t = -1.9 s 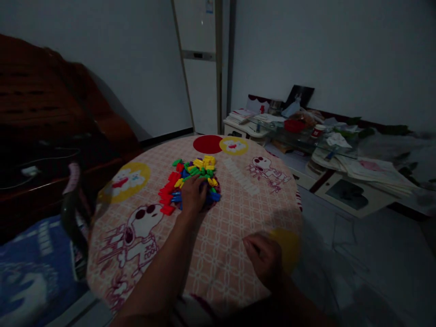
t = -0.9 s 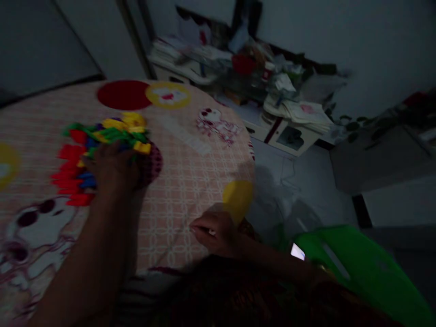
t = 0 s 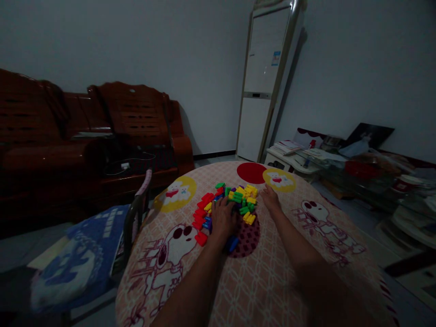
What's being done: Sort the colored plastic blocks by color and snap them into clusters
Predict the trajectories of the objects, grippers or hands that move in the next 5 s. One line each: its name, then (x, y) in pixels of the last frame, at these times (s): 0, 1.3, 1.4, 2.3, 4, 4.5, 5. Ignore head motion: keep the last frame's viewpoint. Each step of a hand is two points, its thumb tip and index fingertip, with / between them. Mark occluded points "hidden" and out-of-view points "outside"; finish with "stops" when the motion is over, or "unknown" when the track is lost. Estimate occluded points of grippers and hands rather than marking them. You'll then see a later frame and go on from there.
round table with pink cartoon tablecloth: (249, 250) (249, 250) (249, 250) (249, 250) (249, 256) (249, 257) (248, 275)
pile of multicolored plastic blocks: (225, 211) (234, 220) (236, 221) (231, 221) (230, 227) stops
yellow plastic block: hidden (267, 242) (275, 252) (279, 266) stops
green plastic block: hidden hidden hidden (252, 204) (277, 203) stops
green plastic block: hidden hidden (263, 245) (262, 233) (267, 241) stops
left hand: (233, 213)/(235, 204) (250, 215)/(250, 202) (262, 230)/(260, 209) (218, 206)/(219, 192) unknown
right hand: (258, 192)/(261, 184) (260, 210)/(254, 205) (263, 209)/(257, 204) (259, 220)/(255, 207) (351, 238)/(358, 237) (357, 246)/(359, 246) (351, 240)/(362, 238)

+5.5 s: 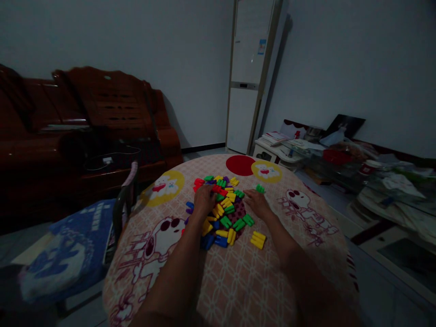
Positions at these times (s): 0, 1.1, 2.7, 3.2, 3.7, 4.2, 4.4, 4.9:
green plastic block: (239, 193) (264, 190) stops
green plastic block: (230, 209) (230, 209) hidden (267, 189) stops
green plastic block: (249, 220) (249, 220) (249, 220) (249, 220) (245, 217) (271, 193) stops
right hand: (246, 200)/(241, 194) (269, 187)/(265, 186) unknown

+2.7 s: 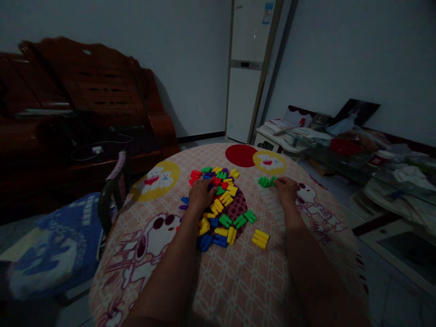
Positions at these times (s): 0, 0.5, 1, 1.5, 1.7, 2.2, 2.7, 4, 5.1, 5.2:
green plastic block: (250, 216) (250, 216) (247, 214) (275, 187) (275, 188) (275, 185) (273, 184) hidden hidden hidden
green plastic block: (220, 191) (220, 191) (220, 191) (220, 191) (220, 191) (220, 191) (220, 191) (243, 190) (264, 184) (263, 185)
left hand: (214, 188)/(213, 179) (214, 188)/(212, 179) (211, 188)/(212, 180) (211, 188)/(212, 179) (211, 188)/(212, 179) (211, 188)/(211, 179) (211, 188)/(211, 179) (235, 191)/(239, 189) (238, 213)/(240, 212) (239, 222)/(242, 218)

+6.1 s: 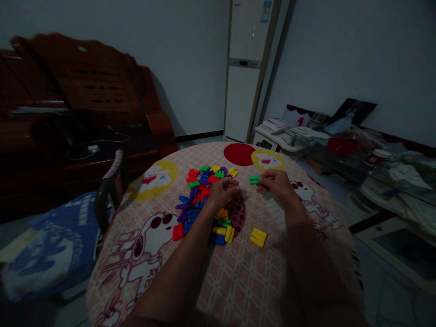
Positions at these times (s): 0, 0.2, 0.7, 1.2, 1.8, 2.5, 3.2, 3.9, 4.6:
green plastic block: (255, 180) (273, 181) (269, 184) hidden hidden hidden hidden hidden hidden
green plastic block: (224, 223) (224, 223) (224, 223) (224, 223) (227, 205) (277, 189) (272, 186) stops
left hand: (241, 188)/(237, 186) (237, 186)/(234, 184) (235, 186)/(232, 184) (210, 187)/(214, 186) (200, 184)/(201, 179) (201, 184)/(203, 179) (201, 183)/(202, 179) (199, 178)/(199, 171) (214, 170)/(214, 167)
right hand: (256, 180)/(260, 180) (275, 179)/(278, 181) (271, 186)/(271, 187) (251, 194)/(251, 198) (233, 211)/(236, 207) (284, 191)/(282, 190) (270, 191)/(270, 188) (274, 180)/(274, 174) (275, 175)/(272, 172)

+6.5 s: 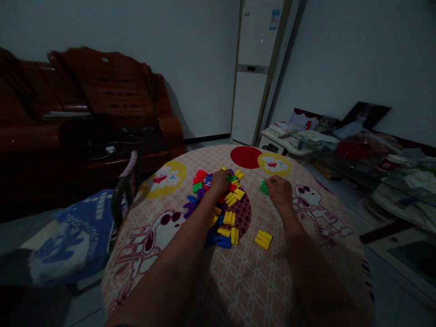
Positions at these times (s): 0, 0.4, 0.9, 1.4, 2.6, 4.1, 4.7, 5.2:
green plastic block: (230, 177) (235, 177) (241, 177) (274, 178) hidden hidden hidden hidden
green plastic block: (198, 187) (198, 187) (198, 187) (198, 187) hidden (287, 190) (283, 196) (288, 195)
left hand: (225, 181)/(231, 176) (230, 180)/(236, 175) (238, 177)/(241, 177) (238, 181)/(240, 178) (199, 179)/(197, 177) (237, 181)/(240, 181) (234, 181)/(236, 180) (234, 180)/(235, 180)
right hand: (266, 180)/(266, 184) (264, 180)/(263, 184) (260, 182)/(259, 184) (277, 182)/(276, 182) (282, 186)/(279, 185) (292, 186)/(293, 188) (282, 189)/(283, 196) (289, 196)/(291, 200)

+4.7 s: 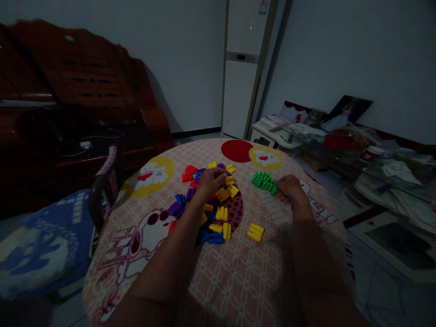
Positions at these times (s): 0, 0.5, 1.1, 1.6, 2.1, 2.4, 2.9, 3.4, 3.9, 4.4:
green plastic block: (274, 189) (279, 187) (266, 184) stops
yellow plastic block: (233, 191) (233, 191) (233, 191) (233, 191) (233, 191) (233, 191) (233, 191) (233, 191) (233, 191) (274, 169)
left hand: (225, 175)/(227, 175) (225, 175)/(226, 175) (225, 175)/(227, 174) (223, 173)/(225, 174) (221, 172)/(222, 172) (219, 172)/(220, 172) (215, 170)/(216, 169) (199, 167)/(200, 165) (196, 175)/(197, 172) (197, 176)/(197, 173)
right hand: (273, 182)/(274, 188) (280, 189)/(281, 193) (267, 187)/(266, 188) (272, 193)/(276, 179) (265, 193)/(266, 182) (266, 194)/(270, 175) (265, 193)/(270, 174) (268, 186)/(273, 171) (235, 196)/(229, 187) (270, 172)/(271, 171)

